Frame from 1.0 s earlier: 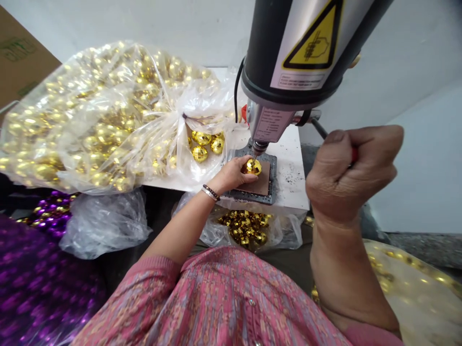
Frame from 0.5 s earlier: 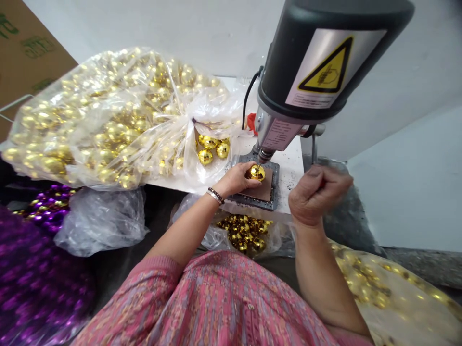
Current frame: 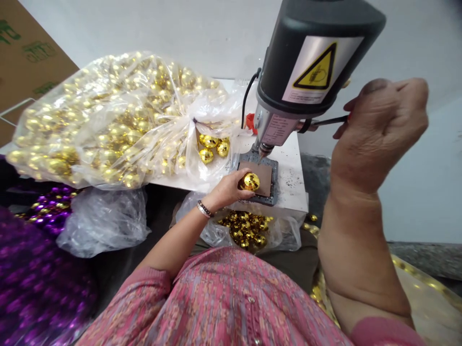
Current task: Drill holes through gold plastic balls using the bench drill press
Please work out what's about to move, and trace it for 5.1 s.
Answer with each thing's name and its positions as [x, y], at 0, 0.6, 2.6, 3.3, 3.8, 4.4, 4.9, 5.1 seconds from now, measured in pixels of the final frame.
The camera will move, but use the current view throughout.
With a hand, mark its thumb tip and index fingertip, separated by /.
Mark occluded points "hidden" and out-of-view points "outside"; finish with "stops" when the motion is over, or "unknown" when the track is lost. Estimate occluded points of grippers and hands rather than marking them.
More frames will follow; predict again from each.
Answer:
drill press feed lever with red grip: [332, 121] [332, 122] [330, 105] [323, 147] [310, 147] [332, 120] stops
gold plastic ball: [223, 149] [222, 148] [254, 172] [255, 172] [256, 172] [248, 203] hidden hidden
left hand: [251, 194]/[254, 176] [216, 149]/[222, 144] [255, 180]/[253, 162] [255, 181]/[254, 163] [256, 181]/[256, 166] [250, 213]/[250, 194] [209, 153]/[214, 151] [211, 160]/[209, 159]
right hand: [385, 75]/[352, 111] [385, 82]/[349, 116] [396, 10]/[383, 47] [322, 151]/[315, 152] [309, 167]/[304, 165] [373, 76]/[358, 106] [371, 81]/[357, 110] [369, 80]/[356, 111]

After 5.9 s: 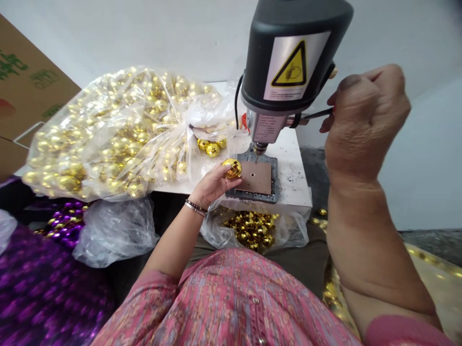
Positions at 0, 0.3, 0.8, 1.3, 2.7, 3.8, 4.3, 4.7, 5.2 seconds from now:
drill press feed lever with red grip: [320, 113] [320, 110] [320, 110] [318, 122] [320, 114] hidden [322, 100] [323, 107] [314, 132]
gold plastic ball: [232, 170] [244, 168] [250, 169] [254, 170] [252, 194] hidden hidden hidden hidden
gold plastic ball: [212, 150] [212, 150] [212, 150] [212, 150] [212, 150] [241, 170] [251, 169] [253, 170] [255, 170]
left hand: [233, 160]/[234, 164] [250, 169]/[242, 163] [256, 175]/[251, 163] [259, 180]/[255, 164] [253, 203]/[252, 183] [242, 166]/[242, 166] [254, 173]/[250, 165] [258, 177]/[254, 164] [258, 178]/[254, 162]
right hand: [343, 74]/[339, 100] [341, 63]/[347, 88] [332, 65]/[346, 91] [336, 108]/[331, 123] [353, 76]/[332, 104] unknown

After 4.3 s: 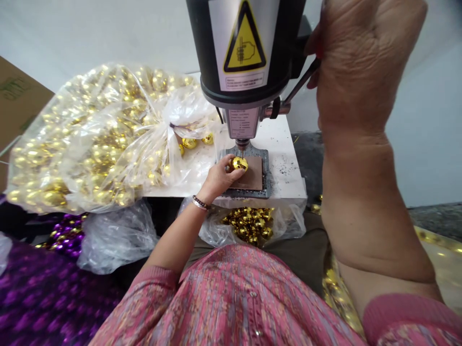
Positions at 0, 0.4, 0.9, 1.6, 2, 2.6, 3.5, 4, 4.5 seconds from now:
drill press feed lever with red grip: [302, 83] [300, 92] [293, 124] [293, 115] [303, 91] [298, 93] [302, 89] [299, 77] [300, 95]
gold plastic ball: [240, 165] [243, 166] [245, 166] [245, 165] [237, 183] hidden hidden hidden hidden
gold plastic ball: [189, 142] [189, 142] [189, 142] [189, 142] [189, 142] [205, 152] [232, 168] [240, 166] [243, 166]
left hand: [243, 170]/[239, 160] [248, 173]/[244, 159] [248, 173]/[243, 157] [248, 174]/[244, 162] [242, 194]/[239, 180] [198, 148]/[194, 138] [236, 176]/[233, 161] [242, 174]/[241, 159] [246, 175]/[245, 158]
right hand: outside/[333, 24] [321, 22]/[336, 58] [300, 136]/[289, 141] [326, 104]/[306, 121] [335, 27]/[321, 65] [327, 19]/[317, 77] [319, 14]/[334, 53] outside/[336, 11] [327, 38]/[340, 60]

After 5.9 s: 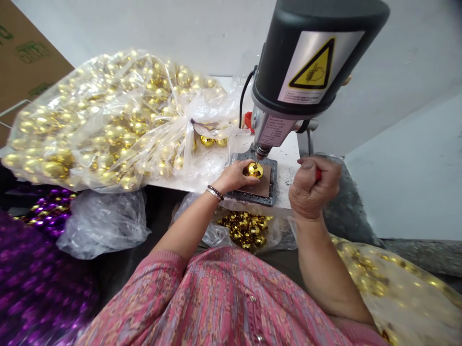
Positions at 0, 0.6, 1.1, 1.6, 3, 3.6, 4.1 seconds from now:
drill press feed lever with red grip: [312, 152] [328, 125] [324, 126] [323, 125] [331, 116] [331, 125] [322, 143]
gold plastic ball: [255, 171] [247, 195] hidden hidden hidden hidden hidden
gold plastic ball: [208, 140] [208, 140] [208, 140] hidden [250, 170] stops
left hand: [256, 181]/[256, 171] [246, 206]/[252, 186] [217, 166]/[227, 160] [213, 148]/[211, 133] [250, 179]/[249, 163] [255, 182]/[254, 163] [254, 182]/[254, 163]
right hand: [309, 162]/[302, 161] [352, 97]/[345, 118] [347, 108]/[334, 120] [349, 101]/[331, 125] [357, 58]/[369, 99] [356, 102]/[352, 126] [326, 146]/[318, 151]

